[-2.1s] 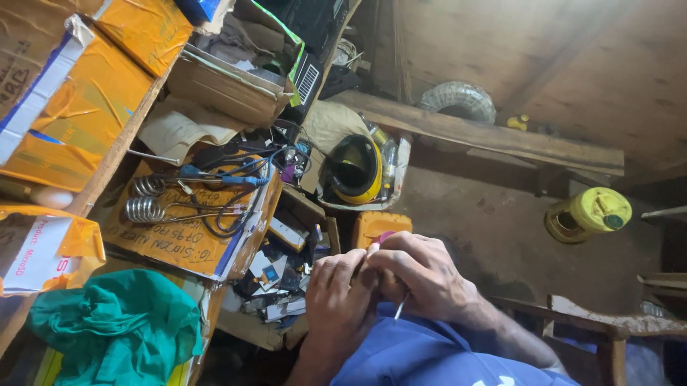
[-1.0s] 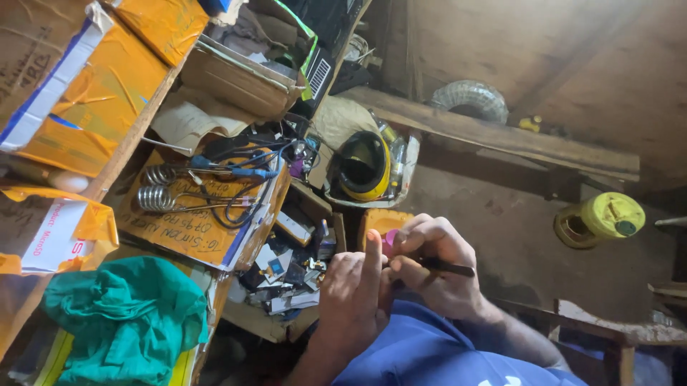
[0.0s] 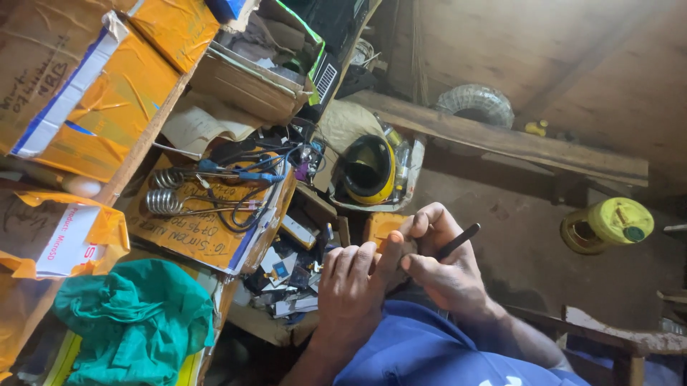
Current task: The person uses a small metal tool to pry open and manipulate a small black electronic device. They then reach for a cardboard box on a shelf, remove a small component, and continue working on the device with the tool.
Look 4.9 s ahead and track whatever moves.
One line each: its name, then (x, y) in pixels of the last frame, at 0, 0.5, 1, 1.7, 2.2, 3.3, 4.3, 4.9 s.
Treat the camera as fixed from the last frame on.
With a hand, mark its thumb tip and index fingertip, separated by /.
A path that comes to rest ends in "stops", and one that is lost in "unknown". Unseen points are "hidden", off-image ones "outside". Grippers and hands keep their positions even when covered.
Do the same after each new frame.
dark metal tweezers: (448, 249) (435, 235) (435, 232) (439, 233) (442, 237) (437, 238) (428, 262) (424, 278)
left hand: (376, 261)/(396, 235) (373, 252)/(394, 221) (371, 254)/(390, 224) (386, 259)/(394, 226) (393, 265)/(391, 228) (382, 254)/(385, 232) (372, 281)/(384, 272) (379, 292)/(380, 283)
right hand: (404, 259)/(420, 234) (400, 246)/(410, 225) (395, 239)/(409, 222) (400, 245)/(412, 225) (400, 248)/(415, 230) (401, 246)/(416, 225) (391, 275)/(389, 268) (386, 287)/(386, 281)

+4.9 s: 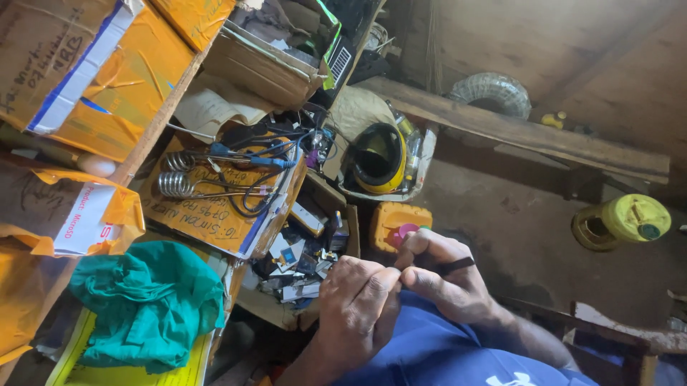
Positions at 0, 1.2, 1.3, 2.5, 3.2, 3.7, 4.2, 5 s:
dark metal tweezers: (444, 268) (445, 276) (446, 276) (454, 271) (459, 268) (460, 268) (475, 254) (473, 278)
left hand: (398, 281)/(399, 272) (396, 284)/(398, 271) (396, 283)/(396, 272) (405, 288)/(406, 279) (409, 290)/(409, 287) (412, 286)/(410, 285) (392, 285)/(400, 292) (403, 281)/(407, 288)
right hand: (405, 276)/(403, 270) (405, 275)/(401, 273) (404, 276)/(400, 273) (412, 275)/(407, 279) (419, 274)/(411, 283) (421, 273)/(412, 280) (559, 249)/(474, 234) (461, 288)/(455, 271)

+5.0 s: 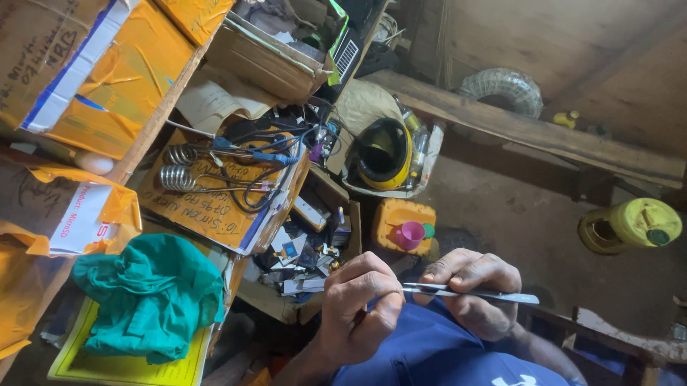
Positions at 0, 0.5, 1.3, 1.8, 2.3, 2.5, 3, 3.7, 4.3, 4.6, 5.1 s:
dark metal tweezers: (470, 294) (466, 289) (449, 284) (454, 284) (455, 284) (452, 284) (458, 286) (453, 282) (451, 279) (451, 284) (457, 284)
right hand: (457, 304)/(452, 286) (451, 302)/(450, 282) (436, 301)/(435, 279) (442, 300)/(438, 279) (438, 301)/(439, 279) (437, 300)/(439, 280) (443, 301)/(443, 282) (439, 299)/(438, 278) (435, 293)/(435, 274) (434, 299)/(434, 281) (441, 297)/(439, 278)

